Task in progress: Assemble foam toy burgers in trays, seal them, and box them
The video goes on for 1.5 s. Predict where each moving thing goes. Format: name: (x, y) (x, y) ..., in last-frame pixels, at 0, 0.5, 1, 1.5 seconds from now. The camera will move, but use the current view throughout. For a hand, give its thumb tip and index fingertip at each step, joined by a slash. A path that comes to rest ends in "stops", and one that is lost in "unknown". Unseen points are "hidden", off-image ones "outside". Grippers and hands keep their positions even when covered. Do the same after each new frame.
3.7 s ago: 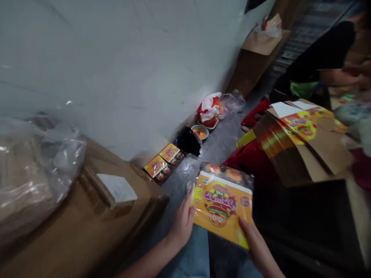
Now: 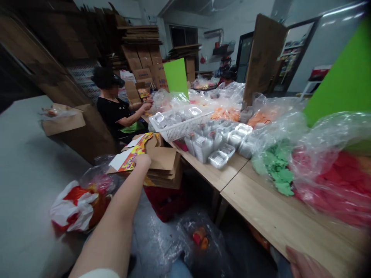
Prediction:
foldable cardboard display box with burger print: (142, 152) (144, 172) (175, 197) (341, 236)
left hand: (151, 160)/(147, 158) (140, 196)/(141, 195) outside/(190, 273) outside

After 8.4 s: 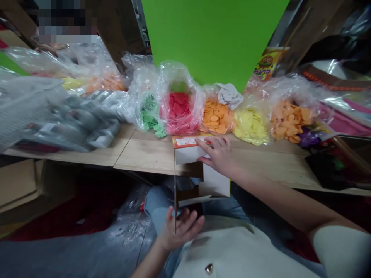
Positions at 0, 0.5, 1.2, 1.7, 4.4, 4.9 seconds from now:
foldable cardboard display box with burger print: (200, 176) (201, 172) (215, 172) (212, 170) (212, 131) (220, 129)
left hand: (190, 217)/(204, 218) (203, 200)/(197, 184) (207, 201)/(217, 202) (220, 202)/(215, 180) (234, 164)/(234, 165) (253, 164)/(238, 148)
right hand: (199, 158)/(197, 140) (199, 162)/(198, 147) (203, 155)/(201, 142) (211, 147)/(204, 141) outside unknown

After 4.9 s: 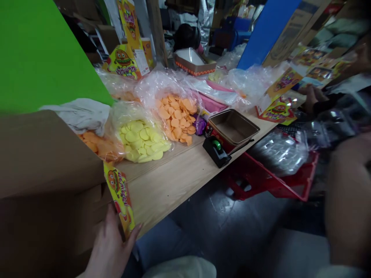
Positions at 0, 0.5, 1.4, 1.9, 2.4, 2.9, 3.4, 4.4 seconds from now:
foldable cardboard display box with burger print: (61, 201) (59, 215) (59, 215) (59, 215) (71, 211) (89, 203) (105, 178) (65, 220)
clear plastic compartment insert: (255, 150) (192, 152) (13, 229) outside (45, 250) (79, 237) (100, 213) outside
left hand: (135, 223)/(111, 208) (140, 269)/(148, 192) outside outside outside/(10, 268) (65, 277)/(51, 255) unknown

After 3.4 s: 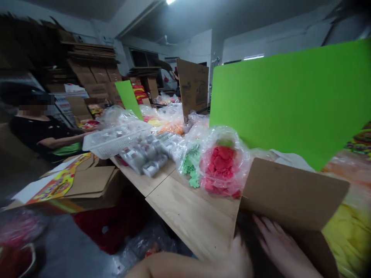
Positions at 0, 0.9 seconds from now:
foldable cardboard display box with burger print: (287, 224) (268, 231)
clear plastic compartment insert: (275, 251) (263, 267)
right hand: (267, 236)/(255, 217) (257, 237)/(244, 216)

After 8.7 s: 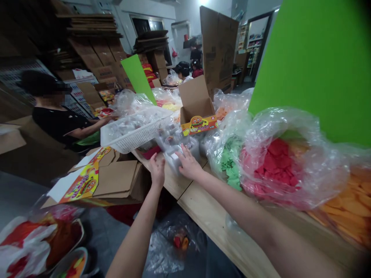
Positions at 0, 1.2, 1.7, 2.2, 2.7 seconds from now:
small clear clamshell tray with white label: (176, 157) (279, 252) (285, 253) (280, 249) (312, 274)
small clear clamshell tray with white label: hidden (175, 147) (188, 155) (219, 190) (268, 237)
left hand: (166, 160)/(160, 154) (177, 156)/(170, 136) (188, 172)/(181, 148) (216, 215)/(211, 195) outside/(273, 252)
right hand: (182, 168)/(176, 154) outside/(277, 273) outside/(270, 269) outside/(326, 271) outside/(336, 261)

